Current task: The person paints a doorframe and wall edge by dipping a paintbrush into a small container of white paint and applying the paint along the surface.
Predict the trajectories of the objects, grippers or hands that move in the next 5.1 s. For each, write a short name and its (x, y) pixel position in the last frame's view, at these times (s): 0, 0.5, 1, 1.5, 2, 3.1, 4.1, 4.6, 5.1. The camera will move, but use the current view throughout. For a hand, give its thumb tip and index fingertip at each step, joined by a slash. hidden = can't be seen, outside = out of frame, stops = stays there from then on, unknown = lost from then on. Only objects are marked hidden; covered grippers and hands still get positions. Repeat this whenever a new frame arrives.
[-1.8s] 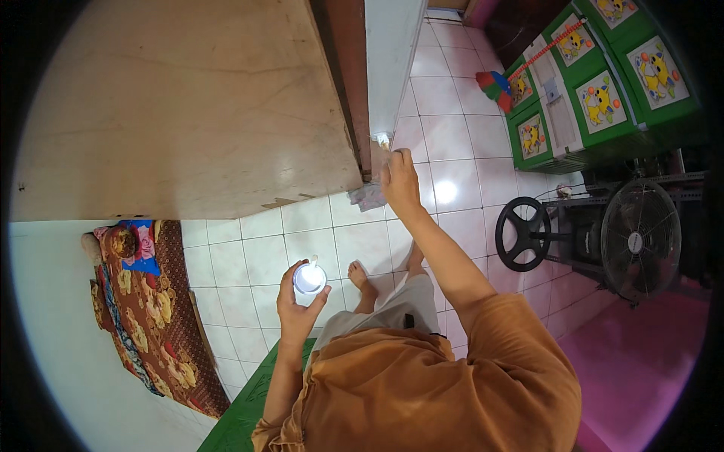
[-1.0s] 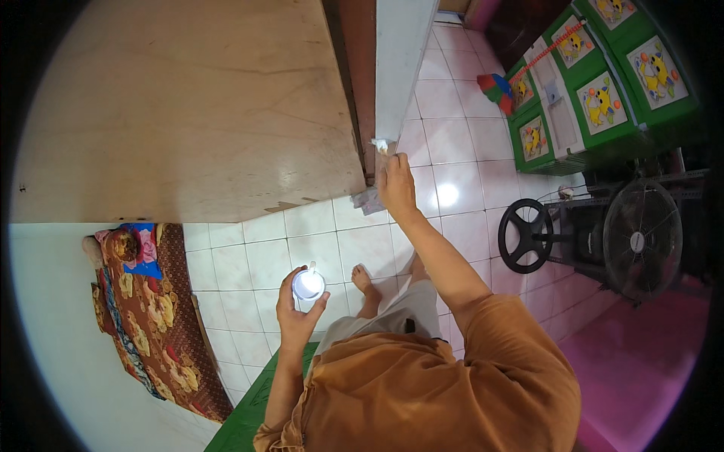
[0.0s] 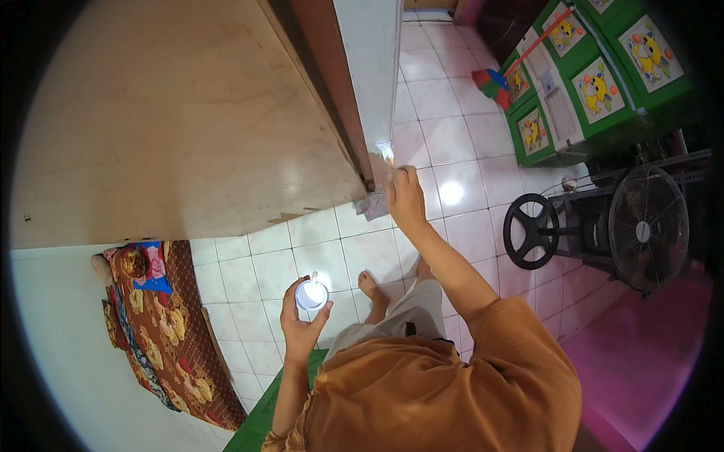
wooden-handled paintbrush: (391, 164) (396, 159) (439, 168) (593, 259) (690, 291) hidden (515, 173) (440, 187) (449, 220)
small container of white paint: (311, 296) (310, 306) (322, 342) (438, 409) (593, 399) (629, 422) (488, 224) (422, 209) (434, 225)
left hand: (331, 303)/(305, 279) (332, 314)/(302, 287) (351, 347)/(311, 318) (470, 406)/(429, 394) (606, 389)/(589, 396) (637, 415)/(628, 420) (498, 221)/(478, 216) (429, 208)/(415, 204) (440, 225)/(429, 223)
right hand: (394, 183)/(396, 170) (399, 183)/(403, 172) (443, 199)/(445, 179) (608, 274)/(600, 254) (700, 281)/(691, 279) unknown

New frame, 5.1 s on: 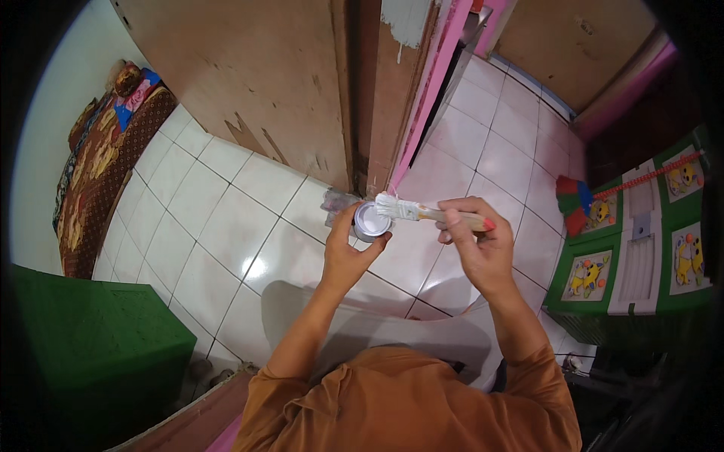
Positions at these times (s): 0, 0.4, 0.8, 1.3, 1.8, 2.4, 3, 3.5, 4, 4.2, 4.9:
wooden-handled paintbrush: (430, 214) (417, 282) (362, 226) (376, 176) (489, 154) (569, 77) (594, 20) (609, 12) (619, 7) (606, 38) (609, 46)
small container of white paint: (371, 221) (373, 259) (346, 228) (331, 197) (419, 171) (443, 177) (433, 187) (436, 193) (448, 201) (447, 207) (458, 221)
left hand: (388, 237)/(364, 204) (394, 277)/(370, 238) (366, 244)/(342, 204) (349, 215)/(327, 176) (438, 194)/(413, 151) (461, 200)/(437, 160) (452, 208)/(430, 168) (455, 214)/(434, 174) (467, 224)/(445, 182) (465, 229)/(444, 186) (477, 244)/(455, 201)
right hand: (449, 214)/(443, 208) (429, 284)/(432, 276) (371, 229)/(377, 219) (408, 159)/(397, 163) (528, 149)/(511, 153) (586, 75)/(576, 79) (608, 20)/(597, 24) (621, 12)/(609, 17) (632, 12)/(617, 13) (619, 28)/(606, 34) (617, 34)/(605, 41)

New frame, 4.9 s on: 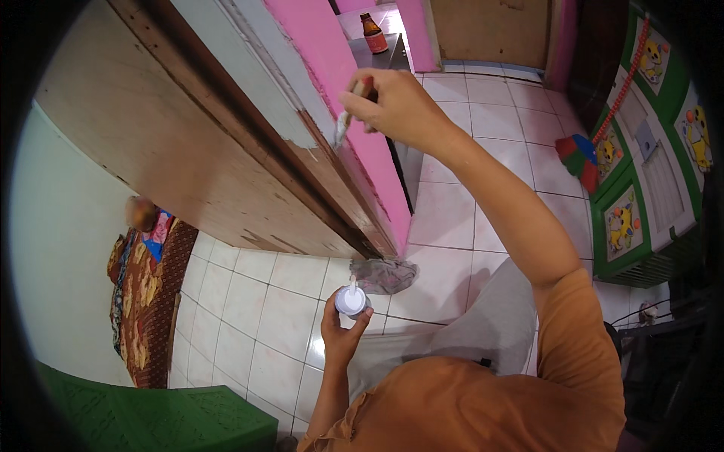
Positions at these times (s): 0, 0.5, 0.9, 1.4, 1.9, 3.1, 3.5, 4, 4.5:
wooden-handled paintbrush: (350, 111) (370, 122) (359, 154) (376, 175) (354, 139) (376, 132) (363, 119) (348, 130) (361, 155)
right hand: (341, 94)/(352, 103) (372, 113)/(377, 117) (359, 150)/(366, 151) (383, 172)/(380, 168) (370, 150)/(362, 142) (383, 141)/(381, 132) (380, 135)/(372, 126) (362, 139)/(350, 133) (373, 162)/(367, 156)

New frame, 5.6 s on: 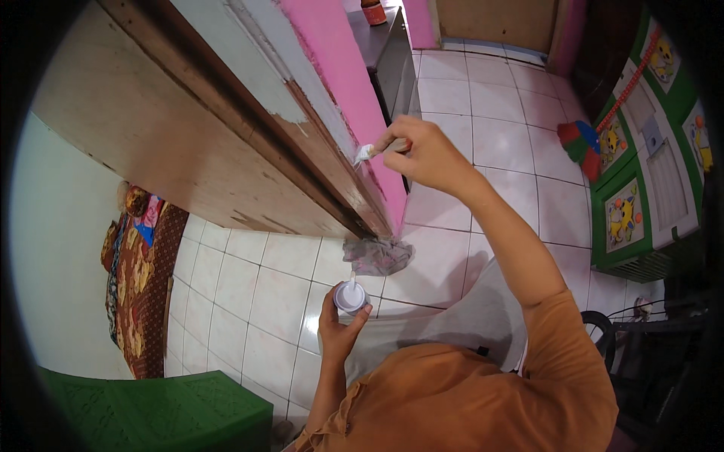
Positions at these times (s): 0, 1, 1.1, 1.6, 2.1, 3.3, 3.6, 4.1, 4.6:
wooden-handled paintbrush: (378, 149) (375, 156) (365, 140) (336, 150) (299, 306) (312, 296) (336, 276) (373, 227) (376, 188)
small container of white paint: (351, 298) (350, 302) (350, 301) (338, 308) (309, 304) (306, 303) (317, 289) (343, 250) (347, 266)
left hand: (370, 307)/(344, 285) (370, 312)/(345, 288) (370, 312)/(345, 288) (356, 317)/(330, 294) (321, 313)/(301, 291) (318, 314)/(298, 289) (331, 299)/(310, 274) (359, 260)/(339, 240) (363, 275)/(341, 253)
right hand: (386, 154)/(380, 145) (384, 161)/(380, 153) (372, 150)/(370, 141) (357, 165)/(347, 153) (320, 312)/(304, 306) (321, 291)/(320, 290) (346, 267)/(345, 269) (389, 220)/(381, 222) (383, 179)/(382, 184)

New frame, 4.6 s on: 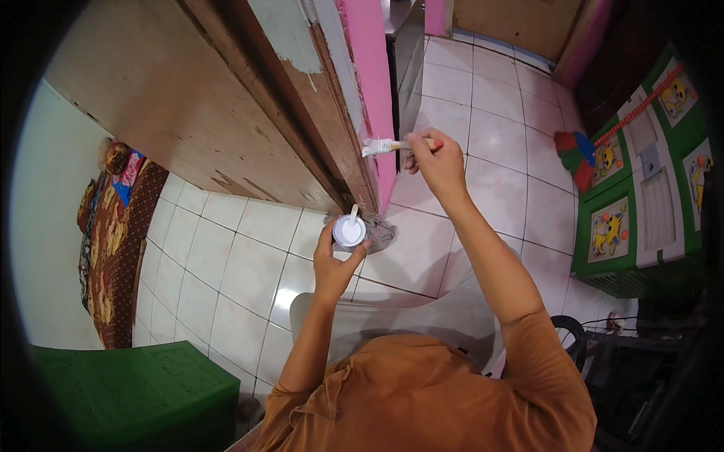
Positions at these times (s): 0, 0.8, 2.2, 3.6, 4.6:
wooden-handled paintbrush: (399, 145) (394, 107) (413, 57) (277, 150) (255, 166)
small container of white paint: (348, 233) (334, 251) (332, 267) (280, 292) (267, 297)
left hand: (366, 244)/(343, 217) (354, 262)/(330, 237) (353, 278)/(329, 251) (297, 302)/(276, 277) (284, 305)/(264, 281)
right hand: (410, 134)/(406, 141) (403, 103)/(401, 110) (429, 46)/(421, 59) (279, 155)/(287, 147) (278, 187)/(262, 171)

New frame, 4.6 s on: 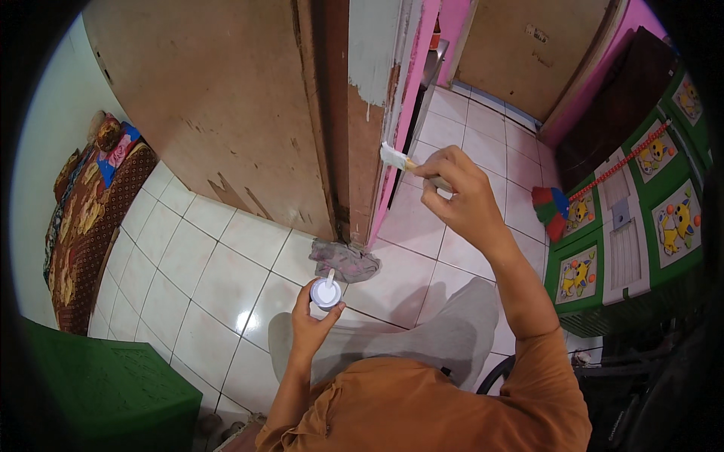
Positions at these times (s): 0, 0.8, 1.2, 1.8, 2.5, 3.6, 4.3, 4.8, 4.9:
wooden-handled paintbrush: (412, 166) (441, 70) (445, 129) (452, 131) (413, 194) (433, 156) (463, 85) (470, 139) (446, 187)
left hand: (343, 305)/(322, 280) (346, 304)/(325, 278) (346, 310)/(325, 282) (348, 318)/(325, 290) (343, 312)/(320, 286) (346, 315)/(323, 289) (348, 320)/(325, 293) (344, 319)/(322, 294) (344, 314)/(323, 291)
right hand: (428, 187)/(422, 171) (458, 100)/(454, 78) (461, 156)/(456, 132) (465, 155)/(461, 131) (420, 210)/(418, 194) (443, 182)/(443, 164) (474, 105)/(475, 87) (485, 168)/(492, 153) (461, 204)/(464, 193)

